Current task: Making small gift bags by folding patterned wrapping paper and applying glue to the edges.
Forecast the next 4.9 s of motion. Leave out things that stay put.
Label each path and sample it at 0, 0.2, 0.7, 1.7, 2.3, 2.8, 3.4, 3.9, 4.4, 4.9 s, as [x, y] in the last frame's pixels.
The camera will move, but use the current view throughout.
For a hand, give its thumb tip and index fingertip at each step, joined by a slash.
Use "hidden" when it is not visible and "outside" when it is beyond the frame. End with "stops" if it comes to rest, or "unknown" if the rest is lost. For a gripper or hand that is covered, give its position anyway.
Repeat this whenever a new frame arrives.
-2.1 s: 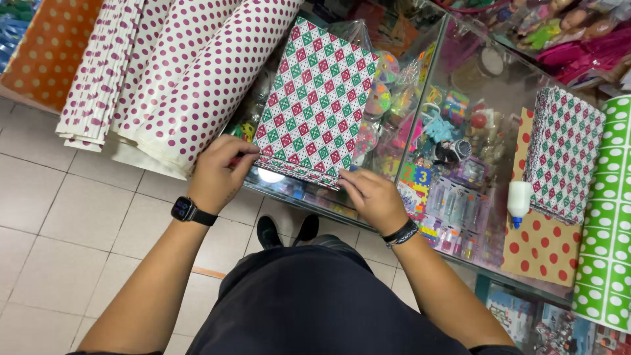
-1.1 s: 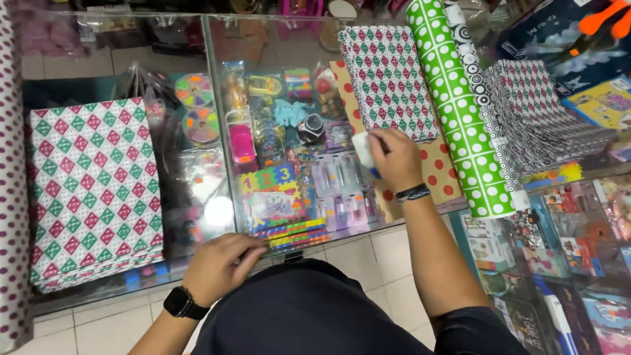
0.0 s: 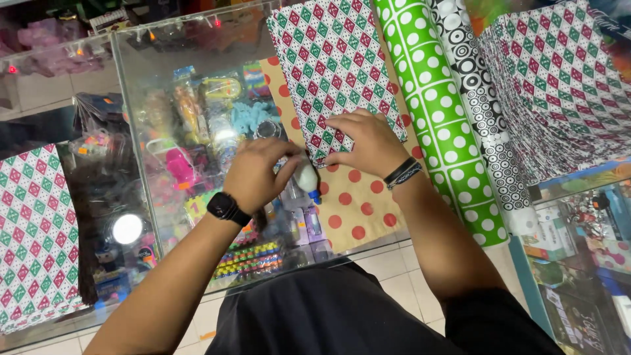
white glue bottle with blue cap: [307, 177] [307, 177] [307, 177] [307, 177] [307, 177] [307, 177] [307, 177] [286, 173] [240, 141] [218, 135]
red and green diamond-patterned paper bag: [335, 77] [335, 77] [335, 77] [335, 79] [335, 77] [334, 71] [206, 91] [186, 240] [196, 252] [202, 252]
left hand: [300, 161]/[299, 156] [315, 158]/[304, 153] [321, 153]/[314, 145] [320, 153]/[313, 140] [318, 149]/[316, 139] [324, 142]/[323, 135] [131, 127]/[124, 142] [269, 243]/[261, 231] [261, 231]/[244, 204] [262, 230]/[215, 182]
right hand: [327, 161]/[326, 124] [328, 155]/[326, 125] [324, 156]/[325, 123] [334, 139]/[328, 132] [332, 151]/[328, 129] [332, 158]/[331, 124] [336, 165]/[332, 163] [274, 190]/[288, 159] [217, 162]/[224, 147] [194, 152]/[204, 139]

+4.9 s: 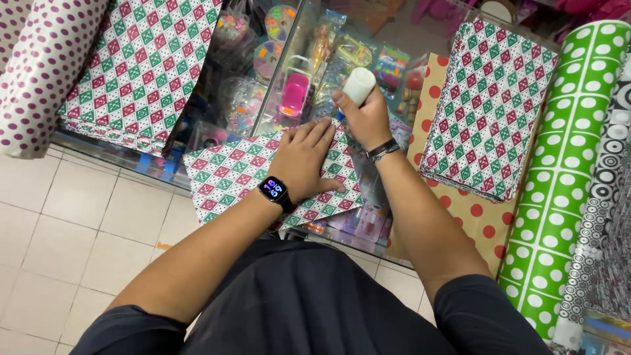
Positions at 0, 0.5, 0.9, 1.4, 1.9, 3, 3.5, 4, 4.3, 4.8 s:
white glue bottle with blue cap: [357, 90] [359, 99] [368, 126] [377, 164] [397, 168] hidden hidden [377, 154] stops
red and green diamond-patterned paper bag: [268, 177] [268, 175] [267, 173] [268, 172] [262, 176] [266, 152] [276, 174] [288, 199] [305, 207] [301, 220]
left hand: [345, 193]/[332, 127] [346, 192]/[333, 126] [345, 192]/[332, 126] [345, 191]/[331, 126] [336, 176]/[318, 125] [263, 182]/[268, 156] unknown
right hand: [334, 91]/[345, 85] [341, 100]/[353, 100] [347, 128]/[358, 126] [355, 165]/[363, 163] [386, 160]/[383, 164] unknown

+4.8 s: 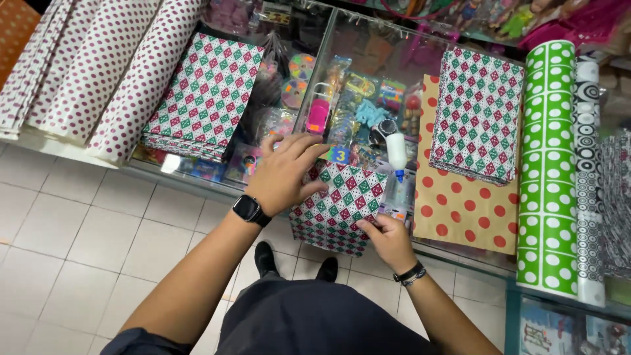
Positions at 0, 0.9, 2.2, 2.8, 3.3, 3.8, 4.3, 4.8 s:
red and green diamond-patterned paper bag: [337, 207] [317, 216] stops
left hand: [329, 189]/[326, 150] [317, 185]/[325, 171] [316, 181]/[321, 177] [314, 182]/[322, 178] [314, 184]/[323, 176] [310, 187]/[313, 177] [301, 189]/[296, 177] [297, 190]/[286, 177]
right hand: [361, 223]/[367, 233] [334, 193]/[343, 167] [331, 192]/[329, 174] [331, 191]/[327, 175] [331, 192]/[327, 177] [332, 191]/[332, 176] [337, 192]/[347, 178] [348, 200]/[365, 184]

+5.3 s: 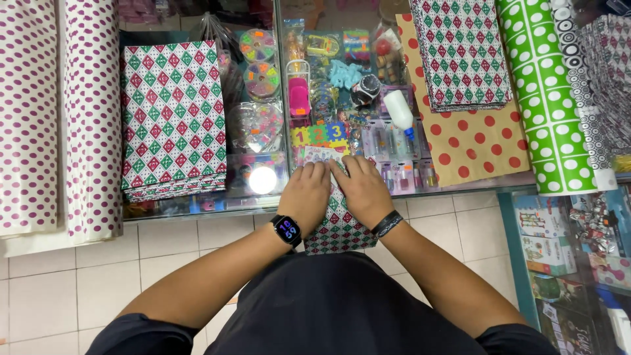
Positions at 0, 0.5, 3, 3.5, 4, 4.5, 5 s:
red and green diamond-patterned paper bag: [338, 207] [335, 207] hidden hidden [351, 234] [277, 140] [116, 76]

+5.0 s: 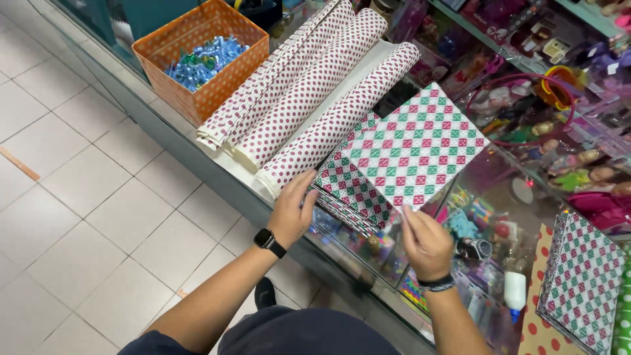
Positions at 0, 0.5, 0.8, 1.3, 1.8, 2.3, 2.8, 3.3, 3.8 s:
red and green diamond-patterned paper bag: [416, 148] [371, 166] [375, 165] [369, 162] [369, 163] [373, 167] stops
left hand: [316, 191]/[317, 172] [322, 184]/[320, 164] [329, 171]/[330, 155] [327, 176]/[327, 160] [325, 181]/[328, 166] [324, 189]/[336, 174] [327, 185]/[323, 163] [324, 186]/[321, 164] [323, 190]/[318, 172]
right hand: [405, 216]/[402, 208] [394, 223]/[395, 210] [406, 204]/[405, 201] [373, 201]/[395, 196] [360, 213]/[384, 198] [331, 228]/[344, 193] [337, 247]/[346, 207] [305, 241]/[328, 193] [338, 277]/[367, 226]

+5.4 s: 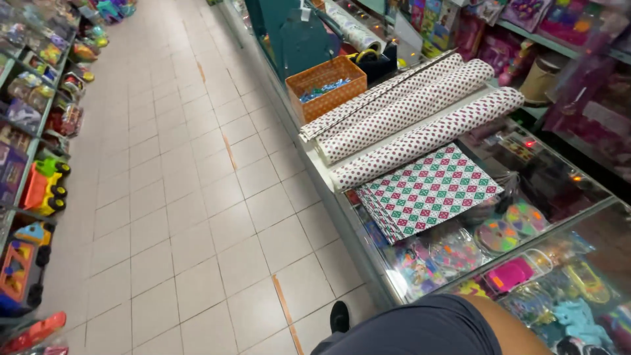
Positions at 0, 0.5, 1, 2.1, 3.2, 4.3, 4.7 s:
white glue bottle with blue cap: outside outside outside outside outside [614, 353] outside
red and green diamond-patterned paper bag: hidden hidden outside outside [458, 293] [461, 301] [463, 300]

